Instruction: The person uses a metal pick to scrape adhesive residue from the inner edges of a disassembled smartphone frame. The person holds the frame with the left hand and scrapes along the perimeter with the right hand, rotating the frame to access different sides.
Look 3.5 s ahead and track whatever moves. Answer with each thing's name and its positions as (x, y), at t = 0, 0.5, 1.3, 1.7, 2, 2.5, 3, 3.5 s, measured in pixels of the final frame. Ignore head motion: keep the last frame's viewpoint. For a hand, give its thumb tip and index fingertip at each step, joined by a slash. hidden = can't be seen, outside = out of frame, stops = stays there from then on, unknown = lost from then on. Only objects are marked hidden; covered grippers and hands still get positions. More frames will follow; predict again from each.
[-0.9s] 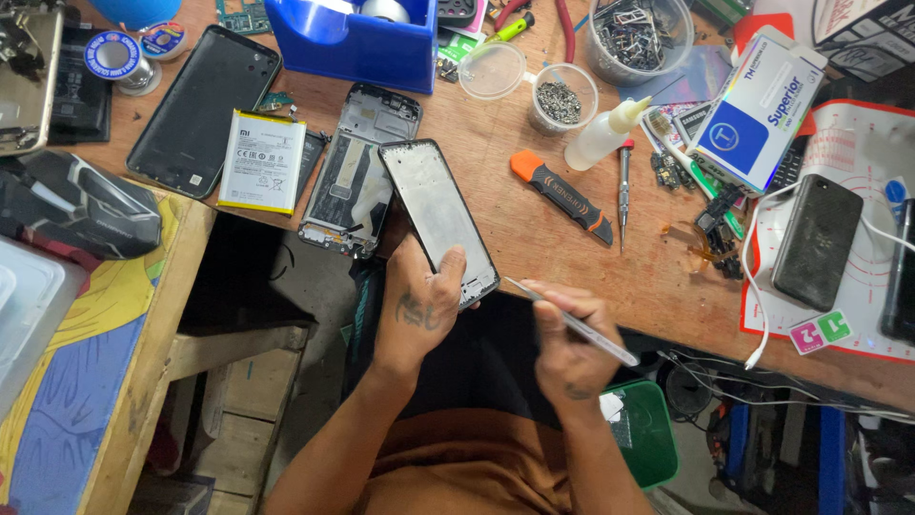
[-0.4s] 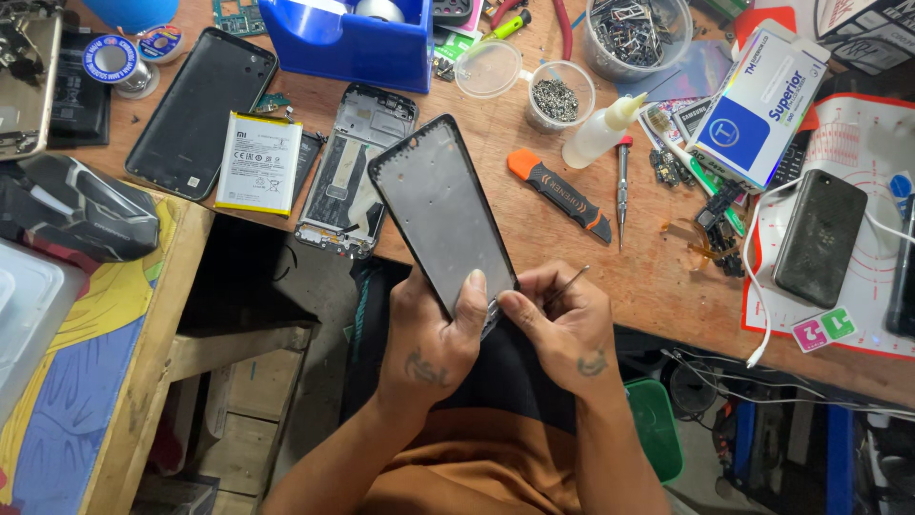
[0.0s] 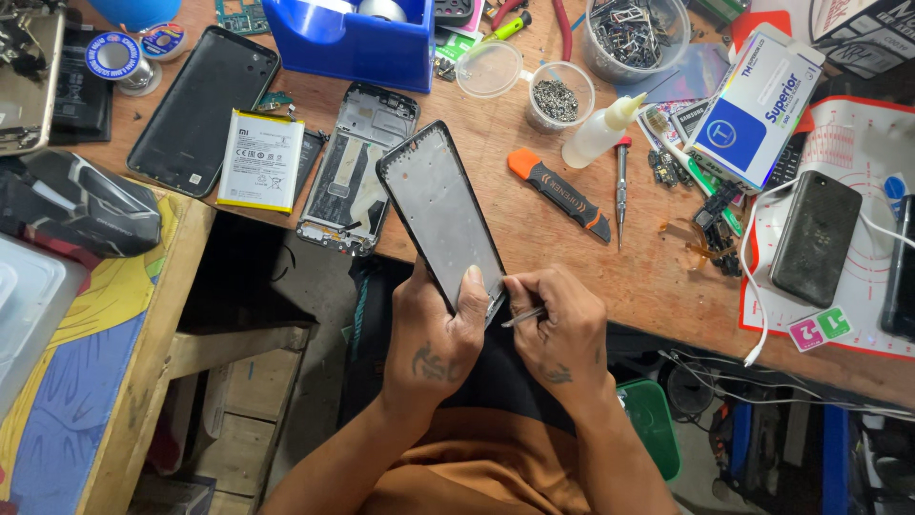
black smartphone frame with gray panel: (442, 219) (442, 221) (445, 222) (462, 220) (457, 223) (417, 218) (284, 196) (302, 145)
thin metal pick: (526, 315) (559, 304) (552, 295) (527, 303) (542, 298) (550, 311) (458, 346) (544, 336)
left hand: (476, 270)/(472, 262) (476, 270)/(473, 264) (478, 275)/(471, 264) (487, 276)/(480, 260) (482, 275)/(479, 260) (448, 264)/(446, 248) (341, 243)/(334, 233) (282, 155)/(283, 125)
right hand: (509, 279)/(518, 284) (525, 278)/(533, 288) (522, 282)/(522, 284) (511, 288)/(519, 284) (519, 284)/(526, 284) (555, 277)/(544, 310) (465, 323)/(450, 269) (514, 319)/(488, 295)

